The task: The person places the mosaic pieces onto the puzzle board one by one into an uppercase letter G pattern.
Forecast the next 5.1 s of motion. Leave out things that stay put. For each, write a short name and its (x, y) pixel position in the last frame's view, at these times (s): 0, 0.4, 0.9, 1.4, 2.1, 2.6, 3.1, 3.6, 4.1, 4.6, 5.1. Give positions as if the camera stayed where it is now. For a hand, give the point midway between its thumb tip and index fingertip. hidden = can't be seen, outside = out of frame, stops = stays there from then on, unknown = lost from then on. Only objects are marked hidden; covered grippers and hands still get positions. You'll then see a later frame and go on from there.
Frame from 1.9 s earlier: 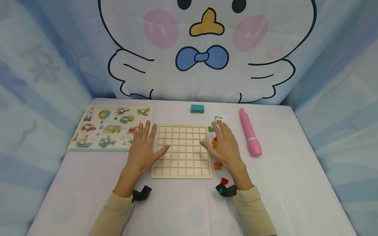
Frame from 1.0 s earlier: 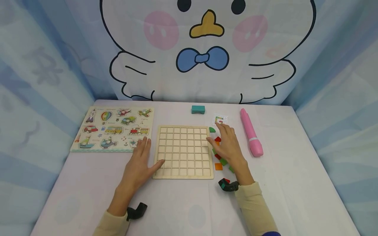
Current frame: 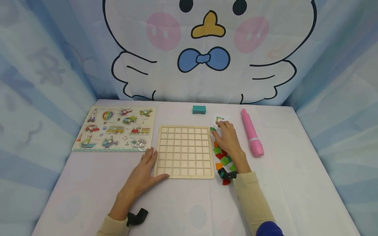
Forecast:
dark green quarter-circle tile: (213, 130) (213, 130) (213, 129) (212, 129) (208, 125) (199, 126) (189, 128) (179, 131) (172, 134) stops
right hand: (215, 127) (214, 128) (213, 129) (213, 130) (209, 125) (200, 125) (191, 127) (180, 130) (174, 132) stops

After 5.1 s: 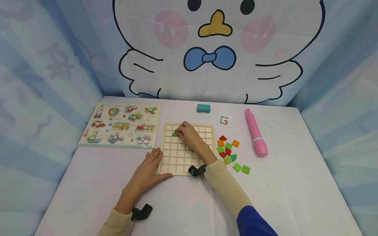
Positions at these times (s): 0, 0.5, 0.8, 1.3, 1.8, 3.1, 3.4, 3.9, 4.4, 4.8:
right hand: (177, 132) (178, 130) (179, 128) (182, 128) (193, 128) (224, 139) (227, 142) (227, 145) (228, 145) (227, 142)

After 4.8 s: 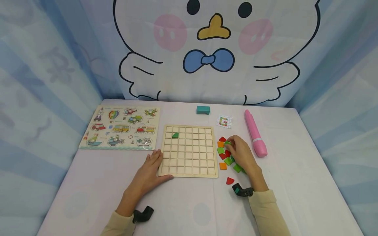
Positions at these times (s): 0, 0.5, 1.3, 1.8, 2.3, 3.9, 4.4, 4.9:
light green square tile: (227, 144) (219, 138) (202, 134) (192, 133) (185, 135) stops
right hand: (226, 143) (220, 137) (204, 133) (194, 132) (187, 133) (185, 133) (190, 132) (199, 133)

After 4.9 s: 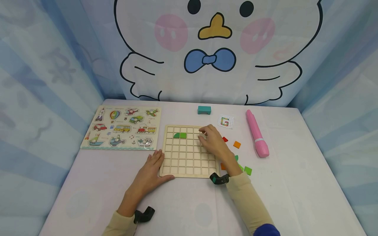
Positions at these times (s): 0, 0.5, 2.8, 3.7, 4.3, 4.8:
orange square tile: hidden hidden (221, 141) (204, 135) (193, 134) (190, 136)
right hand: (200, 133) (209, 137) (223, 141) (206, 134) (196, 133) (193, 134)

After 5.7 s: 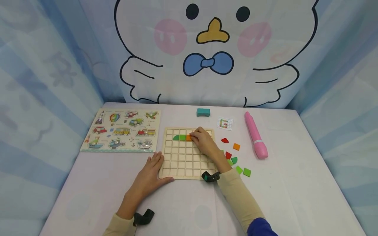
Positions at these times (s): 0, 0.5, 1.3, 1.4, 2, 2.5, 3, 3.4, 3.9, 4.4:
dark green quarter-circle tile: (234, 161) (234, 161) (234, 161) (234, 161) (234, 161) (234, 161) (235, 154) (235, 152) (226, 145) (212, 140)
right hand: (192, 136) (200, 136) (216, 138) (217, 138) (227, 145) (232, 154) (234, 154) (233, 153) (225, 145) (213, 141)

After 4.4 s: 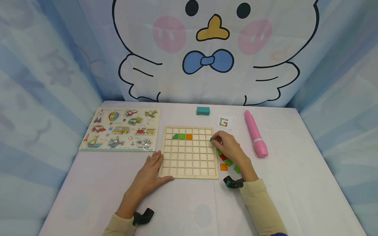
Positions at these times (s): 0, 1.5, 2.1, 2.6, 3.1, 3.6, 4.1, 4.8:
dark green quarter-circle tile: (212, 139) (195, 137) stops
right hand: (213, 140) (197, 136) (196, 136) (200, 135) (207, 136) (216, 139) (219, 146) (220, 152)

